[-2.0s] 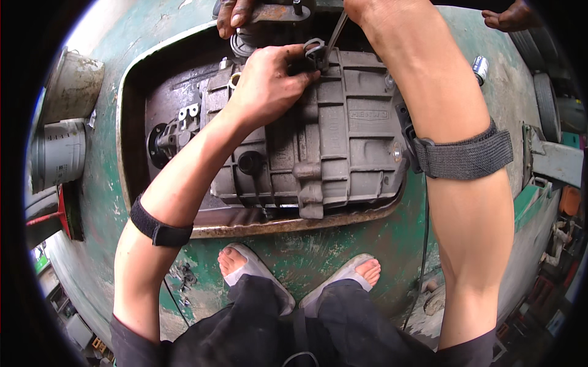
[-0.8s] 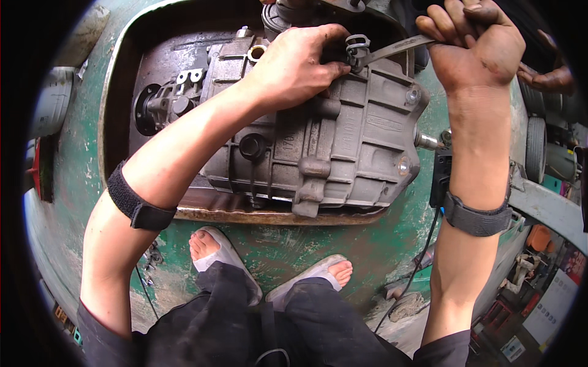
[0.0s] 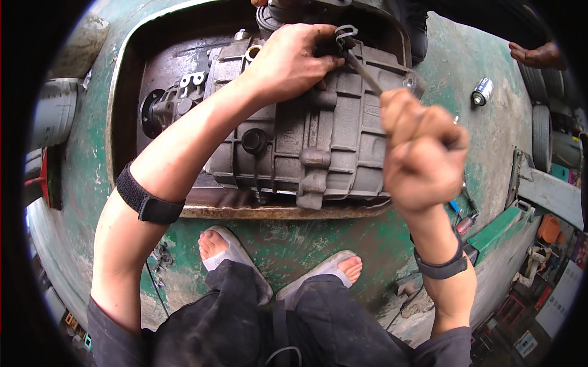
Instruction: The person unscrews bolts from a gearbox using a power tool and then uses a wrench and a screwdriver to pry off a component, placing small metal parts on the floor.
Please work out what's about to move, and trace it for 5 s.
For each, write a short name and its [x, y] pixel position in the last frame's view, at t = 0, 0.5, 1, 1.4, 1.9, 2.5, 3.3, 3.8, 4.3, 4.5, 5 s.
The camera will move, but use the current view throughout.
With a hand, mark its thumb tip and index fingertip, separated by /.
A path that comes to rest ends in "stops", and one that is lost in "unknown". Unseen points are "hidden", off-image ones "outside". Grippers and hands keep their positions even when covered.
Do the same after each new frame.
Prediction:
silver open-end wrench: [386, 97] [410, 73] [372, 26] [355, 40] [374, 48] [407, 64] [410, 62] [379, 23] [385, 96] [406, 94] [392, 21]
left hand: [339, 55]/[341, 40] [339, 55]/[342, 41] [341, 60]/[340, 41] [345, 63]/[335, 45] [347, 66]/[335, 43] [347, 62]/[343, 37] [340, 57]/[336, 39] stops
right hand: [399, 151]/[420, 160] [462, 78]/[466, 105] outside outside outside [389, 39]/[386, 48] [406, 36]/[392, 41] outside/[380, 5] [368, 80]/[365, 74] [400, 71]/[388, 69] [394, 5]/[385, 17]

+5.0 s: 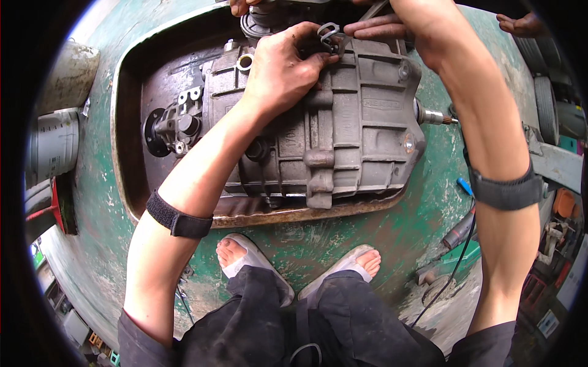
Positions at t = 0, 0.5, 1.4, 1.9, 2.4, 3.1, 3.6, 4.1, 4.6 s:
silver open-end wrench: [377, 9] [412, 50] [415, 64] [358, 24] [393, 88] [402, 43] [433, 56] [367, 10] [379, 89]
right hand: outside/[369, 6] [412, 32]/[389, 33] [422, 53]/[402, 50] outside [392, 74]/[373, 64] [389, 25]/[360, 24] [433, 28]/[403, 34] outside/[352, 4] [370, 71]/[358, 75]

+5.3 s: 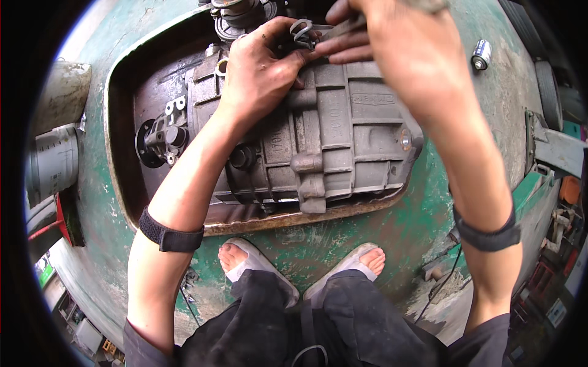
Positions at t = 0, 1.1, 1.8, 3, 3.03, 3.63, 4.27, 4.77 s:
silver open-end wrench: [367, 18] [366, 90] [362, 25] outside outside [393, 70] [351, 90] [363, 1]
left hand: [307, 50]/[303, 31] [311, 50]/[309, 33] [307, 49]/[306, 32] [310, 49]/[312, 34] [311, 50]/[313, 34] [314, 51]/[314, 33] [315, 53]/[315, 37] [312, 52]/[310, 35]
right hand: [346, 7]/[339, 28] [348, 82]/[339, 68] [332, 27]/[330, 21] outside outside/[333, 3] [403, 47]/[382, 57] [357, 70]/[352, 74] outside

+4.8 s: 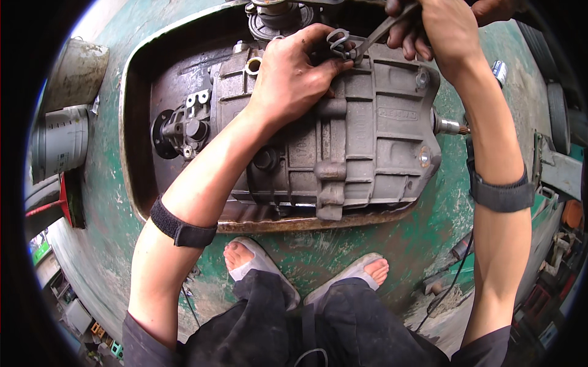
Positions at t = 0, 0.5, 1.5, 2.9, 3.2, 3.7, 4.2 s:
silver open-end wrench: [397, 17] [415, 104] [384, 98] [420, 38] [383, 7] [386, 98] [415, 25]
right hand: outside/[390, 14] [422, 81]/[403, 95] [369, 84]/[367, 89] [421, 14]/[401, 31] outside/[369, 13] [374, 113]/[376, 95] outside/[376, 8]

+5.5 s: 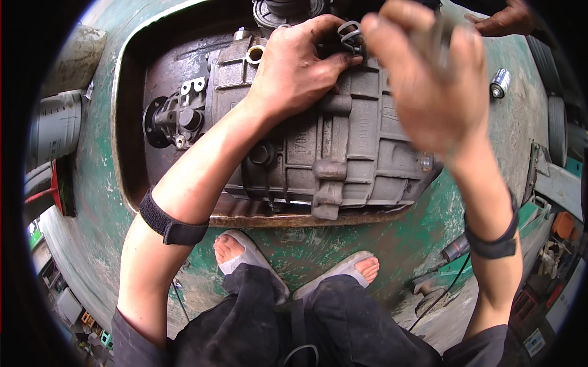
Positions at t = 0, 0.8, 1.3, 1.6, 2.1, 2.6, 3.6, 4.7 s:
silver open-end wrench: [418, 44] [388, 7] [392, 3] [398, 103] [421, 15] [389, 105] [407, 6] [427, 31]
right hand: [387, 32]/[378, 29] outside outside [390, 102]/[394, 100] outside/[411, 2] [376, 97]/[392, 98] outside [409, 15]/[392, 24]

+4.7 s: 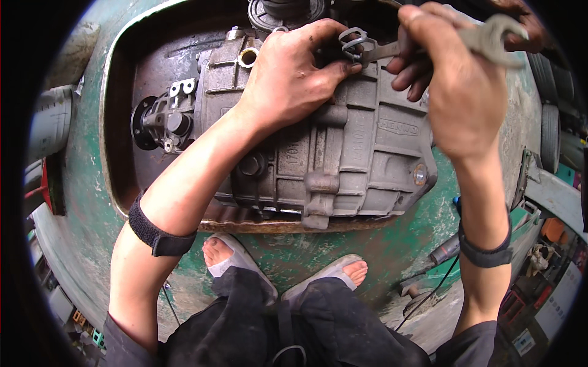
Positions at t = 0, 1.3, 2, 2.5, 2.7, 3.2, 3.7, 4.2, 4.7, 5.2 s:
silver open-end wrench: [434, 44] [438, 102] [404, 22] [425, 104] [382, 145] [461, 35] [432, 100] [412, 100] [410, 59] [402, 53]
left hand: [348, 62]/[351, 42] [349, 61]/[351, 42] [347, 62]/[348, 42] [355, 63]/[350, 46] [353, 66]/[353, 44] [355, 66]/[352, 42] [362, 58]/[353, 38] [361, 54]/[351, 31] [354, 52]/[343, 32] [343, 52]/[335, 28]
right hand: [417, 26]/[396, 33] [437, 99]/[416, 110] outside/[399, 21] [405, 105]/[394, 95] [383, 147]/[378, 134] outside/[407, 2] [364, 40]/[376, 68] [368, 50]/[363, 61] [372, 63]/[370, 49] [363, 60]/[367, 46]

